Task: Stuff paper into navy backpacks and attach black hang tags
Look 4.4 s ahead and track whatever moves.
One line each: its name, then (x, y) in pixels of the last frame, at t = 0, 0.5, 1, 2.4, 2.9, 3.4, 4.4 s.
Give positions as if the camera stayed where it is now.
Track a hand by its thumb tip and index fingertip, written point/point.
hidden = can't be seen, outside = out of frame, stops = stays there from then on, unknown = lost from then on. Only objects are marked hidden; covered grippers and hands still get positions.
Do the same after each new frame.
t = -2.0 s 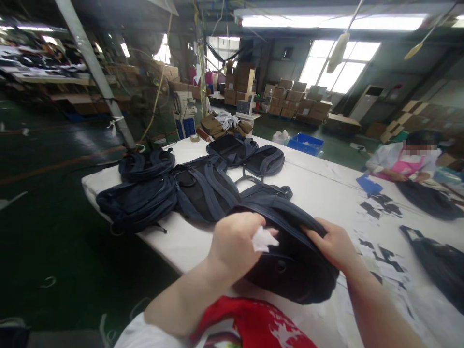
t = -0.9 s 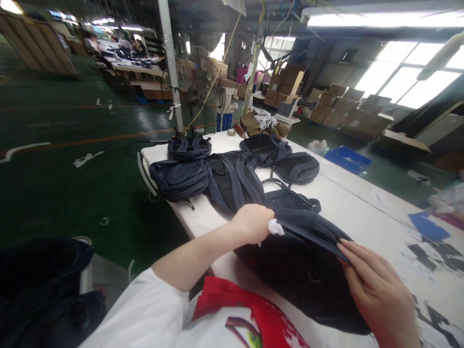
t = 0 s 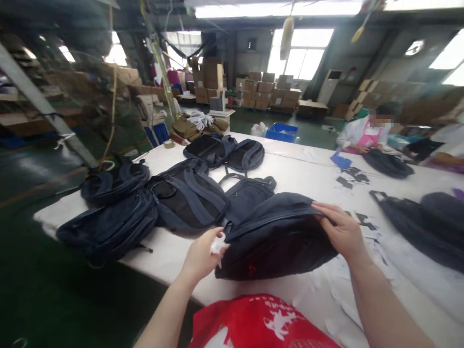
navy backpack: (279, 237) (279, 244) (288, 247) hidden (303, 297) (291, 299) (291, 299)
black and white hang tags: hidden hidden hidden hidden hidden (375, 239) (296, 206)
crumpled white paper: (218, 246) (245, 233) (257, 235) hidden (266, 320) (250, 266) (280, 225)
left hand: (225, 244)/(225, 231) (259, 237)/(256, 232) (273, 237)/(266, 233) unknown
right hand: (320, 215)/(312, 208) (328, 234)/(336, 218) (344, 290)/(338, 285) (382, 272)/(385, 262) unknown

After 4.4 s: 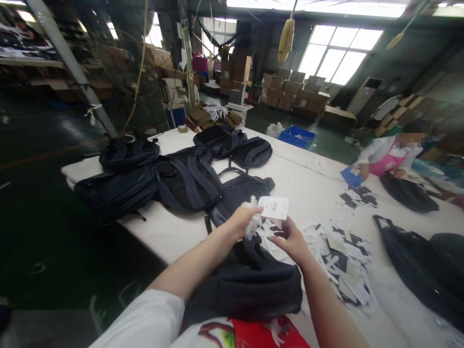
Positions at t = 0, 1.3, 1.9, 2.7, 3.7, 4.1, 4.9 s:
black and white hang tags: (273, 209) (278, 230) (286, 247) (281, 239) (277, 242) (284, 243) (279, 251)
crumpled white paper: (252, 222) (254, 217) (261, 231) (253, 240) (248, 226) (265, 232) (270, 238)
left hand: (265, 209)/(263, 212) (266, 218)/(263, 218) (273, 243)/(273, 240) (270, 230)/(267, 232) (263, 225)/(267, 206) (266, 242)/(263, 203) (271, 247)/(268, 206)
right hand: (270, 234)/(278, 214) (283, 249)/(282, 249) (286, 241)/(281, 239) (286, 246)/(286, 250) (282, 238)/(279, 239) (288, 233)/(289, 243) (281, 240)/(280, 242)

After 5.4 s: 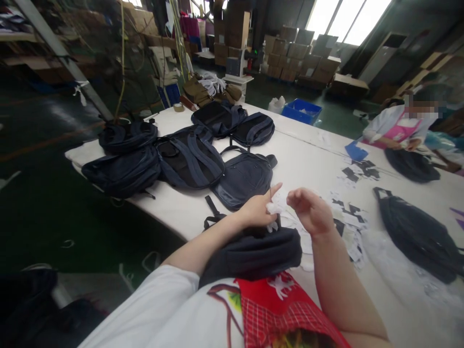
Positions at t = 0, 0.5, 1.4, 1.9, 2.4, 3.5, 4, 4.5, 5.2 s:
navy backpack: (252, 253) (252, 253) (252, 253) (252, 253) (247, 243) (250, 231) (249, 237) (251, 240) (253, 235)
black and white hang tags: (274, 223) hidden hidden hidden hidden (248, 171) (259, 178) (264, 184) (241, 217)
crumpled white paper: (273, 208) (273, 210) (281, 211) (279, 220) (248, 188) hidden (275, 210) (276, 216) (251, 196)
left hand: (273, 215)/(279, 186) (281, 217)/(287, 197) (293, 223)/(289, 207) (280, 220)/(285, 214) (254, 184)/(251, 188) (267, 190)/(263, 192) (271, 207)/(270, 207) (273, 210)/(274, 211) (252, 211)/(255, 199)
right hand: (299, 193)/(297, 201) (301, 192)/(295, 195) (313, 191)/(297, 182) (310, 185)/(300, 177) (283, 254)/(292, 263) (282, 194)/(277, 193) (278, 200)/(272, 202) (284, 204)/(277, 201) (309, 208)/(307, 216)

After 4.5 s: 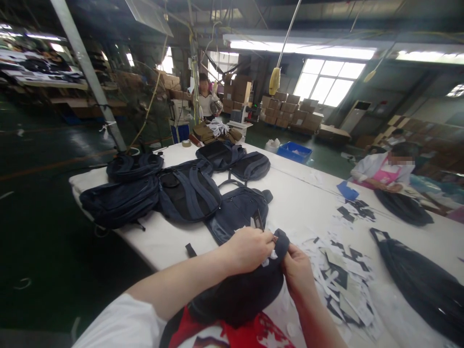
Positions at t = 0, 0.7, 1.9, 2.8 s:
navy backpack: (243, 285) (244, 279) (257, 282) (257, 282)
black and white hang tags: (257, 222) (233, 257) (216, 300) (254, 237)
crumpled white paper: (269, 257) (244, 235) (222, 247) (229, 244)
left hand: (266, 251)/(267, 251) (244, 251)/(248, 238) (235, 266)/(239, 261) (247, 233)/(240, 244)
right hand: (276, 245)/(270, 241) (298, 250)/(297, 259) (242, 322)/(226, 293) (265, 251)/(272, 221)

